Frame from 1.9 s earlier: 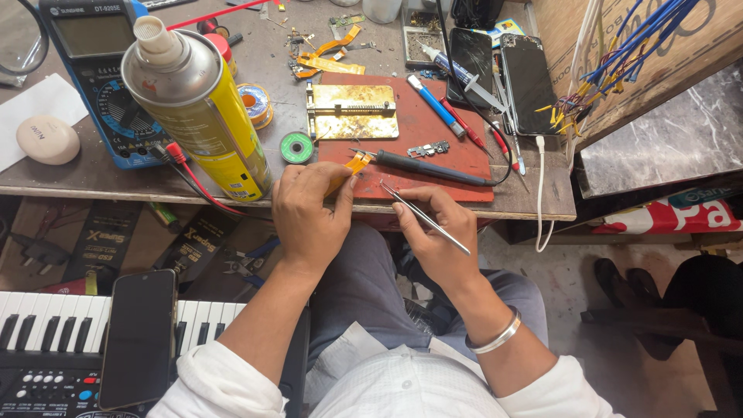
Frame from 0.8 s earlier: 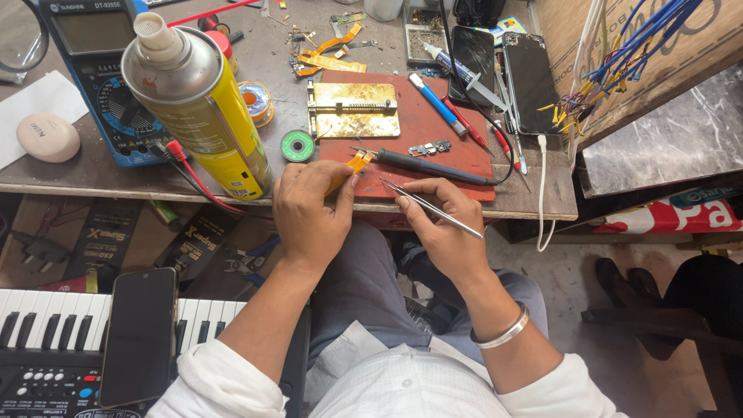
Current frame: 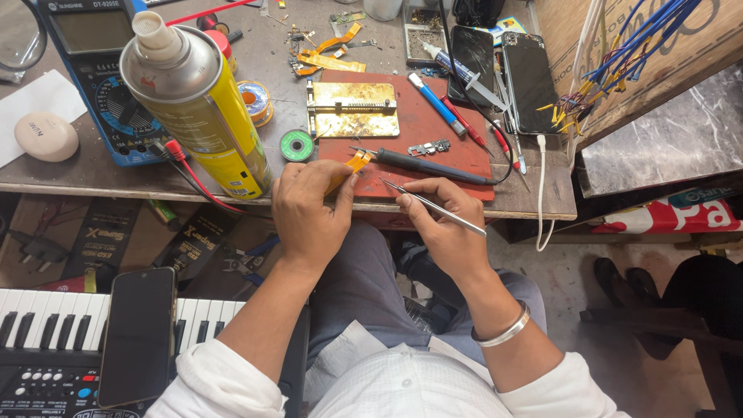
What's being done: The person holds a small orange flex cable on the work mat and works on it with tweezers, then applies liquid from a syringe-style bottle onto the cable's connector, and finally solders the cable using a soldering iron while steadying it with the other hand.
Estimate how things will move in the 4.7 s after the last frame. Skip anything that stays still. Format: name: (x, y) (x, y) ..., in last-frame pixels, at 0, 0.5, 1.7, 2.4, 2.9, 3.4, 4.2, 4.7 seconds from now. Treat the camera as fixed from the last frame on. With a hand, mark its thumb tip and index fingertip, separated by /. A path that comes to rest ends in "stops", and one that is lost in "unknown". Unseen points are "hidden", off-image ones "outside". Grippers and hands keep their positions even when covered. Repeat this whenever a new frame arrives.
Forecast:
orange flex cable: (353, 167) (353, 168) (356, 168) (357, 167) (355, 168) (384, 195) (361, 183) (360, 176)
metal tweezers: (435, 208) (440, 208) (431, 143) (440, 148) (469, 185) (458, 196) (451, 212) (449, 212)
left hand: (353, 178)/(346, 172) (353, 178)/(346, 171) (355, 181)/(348, 174) (356, 180)/(349, 173) (353, 181)/(349, 173) (375, 204)/(373, 197) (375, 202)/(345, 154) (374, 196)/(347, 158)
right hand: (406, 198)/(406, 188) (409, 196)/(409, 186) (405, 138)/(409, 130) (409, 140)/(412, 132) (444, 167)/(441, 149) (414, 197)/(431, 167) (406, 202)/(430, 184) (408, 202)/(423, 186)

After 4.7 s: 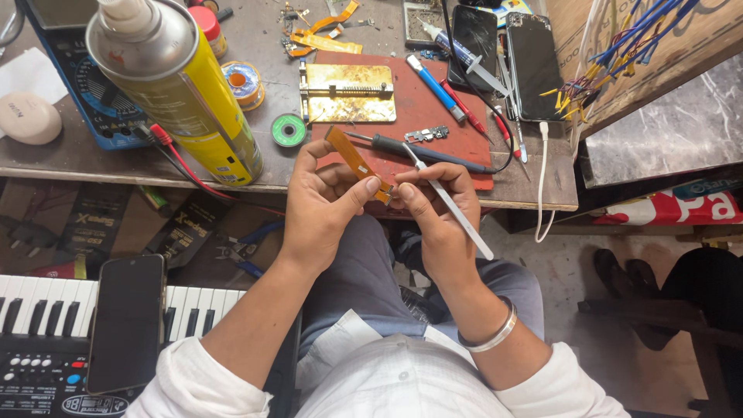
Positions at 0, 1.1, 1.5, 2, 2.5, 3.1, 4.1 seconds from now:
orange flex cable: (358, 163) (362, 166) (344, 158) (311, 148) (318, 145) (323, 145) (328, 143)
metal tweezers: (448, 201) (443, 203) (457, 199) (477, 180) (530, 41) outside (467, 125)
gray soldering iron: (427, 154) (427, 154) (427, 154) (433, 155) (507, 8) outside outside
left hand: (372, 183)/(344, 144) (376, 188)/(347, 145) (359, 175)/(329, 140) (334, 159)/(301, 138) (337, 157)/(308, 136) (342, 156)/(313, 133) (347, 172)/(344, 140)
right hand: (406, 190)/(422, 174) (404, 195)/(417, 179) (425, 187)/(433, 170) (450, 172)/(456, 163) (518, 35)/(518, 45) outside (456, 147)/(473, 165)

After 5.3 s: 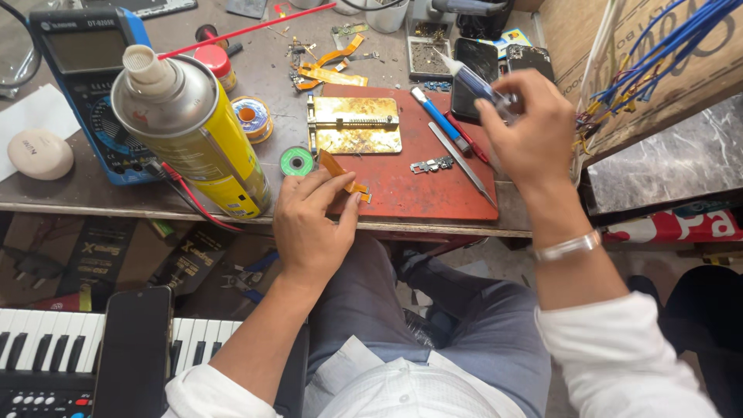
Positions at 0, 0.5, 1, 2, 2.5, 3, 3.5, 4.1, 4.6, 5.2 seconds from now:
syringe with blue label: (482, 87) (423, 215) (428, 222) (430, 222) stops
right hand: (480, 105)/(495, 93) (432, 228)/(439, 213) (437, 236)/(440, 217) (438, 235)/(440, 214) (439, 234)/(440, 213) stops

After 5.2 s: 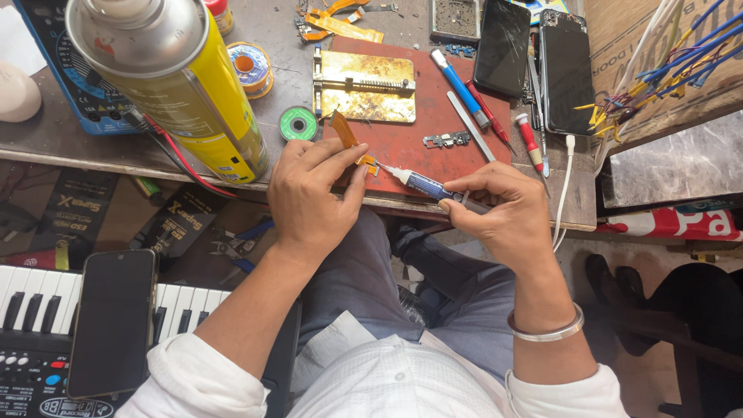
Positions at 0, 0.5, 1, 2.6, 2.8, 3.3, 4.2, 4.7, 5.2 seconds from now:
syringe with blue label: (439, 192) (440, 193) (441, 200) (443, 197) (443, 196) (443, 201) (468, 169) (506, 78) (496, 45)
right hand: (444, 205)/(448, 183) (445, 206)/(449, 185) (448, 214)/(451, 193) (450, 211)/(452, 189) (449, 211)/(452, 189) (449, 214)/(451, 192) (478, 188)/(483, 170) (505, 98)/(514, 91) (487, 62)/(501, 55)

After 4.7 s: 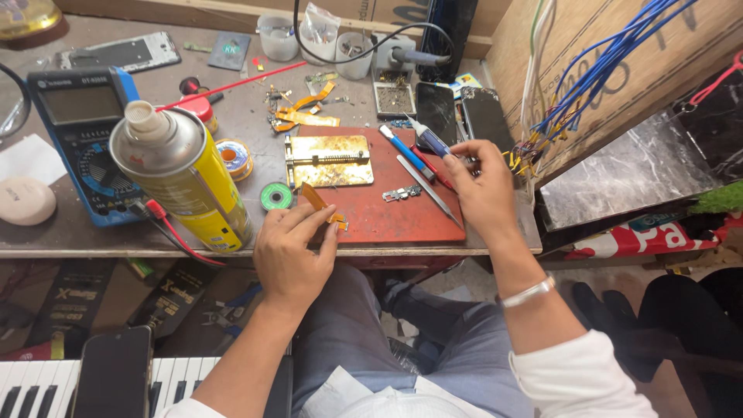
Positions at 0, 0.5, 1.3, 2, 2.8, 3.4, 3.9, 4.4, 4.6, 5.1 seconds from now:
gray soldering iron: (416, 57) (416, 57) (416, 57) (417, 87) (422, 89) (422, 90) (439, 139) (454, 163) (457, 117) (431, 79)
syringe with blue label: (439, 146) (429, 121) stops
right hand: (448, 159)/(455, 153) (429, 132)/(440, 126) (398, 63)/(419, 36) (404, 88)/(405, 78) (408, 91)/(413, 81) (409, 85)/(417, 85) (471, 139)/(441, 128) (442, 163)/(444, 146) (432, 115)/(440, 115) (403, 72)/(419, 83)

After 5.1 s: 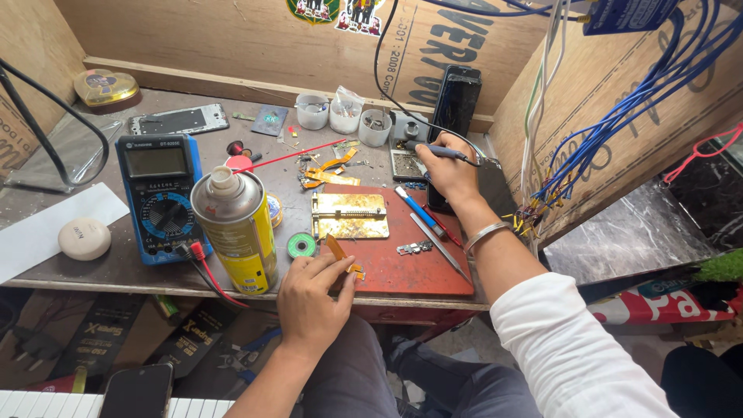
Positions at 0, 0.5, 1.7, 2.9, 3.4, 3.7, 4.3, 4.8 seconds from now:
gray soldering iron: (439, 151) (443, 147) (393, 204) (365, 195) (365, 194) (365, 195) (438, 260) (454, 311)
left hand: (351, 278)/(350, 259) (351, 276)/(350, 258) (356, 278)/(355, 259) (358, 276)/(357, 255) (357, 276)/(356, 255) (358, 275)/(356, 255) (354, 281)/(352, 262) (349, 292)/(350, 280)
right hand: (415, 144)/(429, 154) (426, 141)/(440, 159) (359, 204)/(357, 195) (330, 201)/(333, 193) (330, 201)/(332, 194) (330, 202)/(333, 195) (398, 244)/(400, 229) (413, 299)/(415, 285)

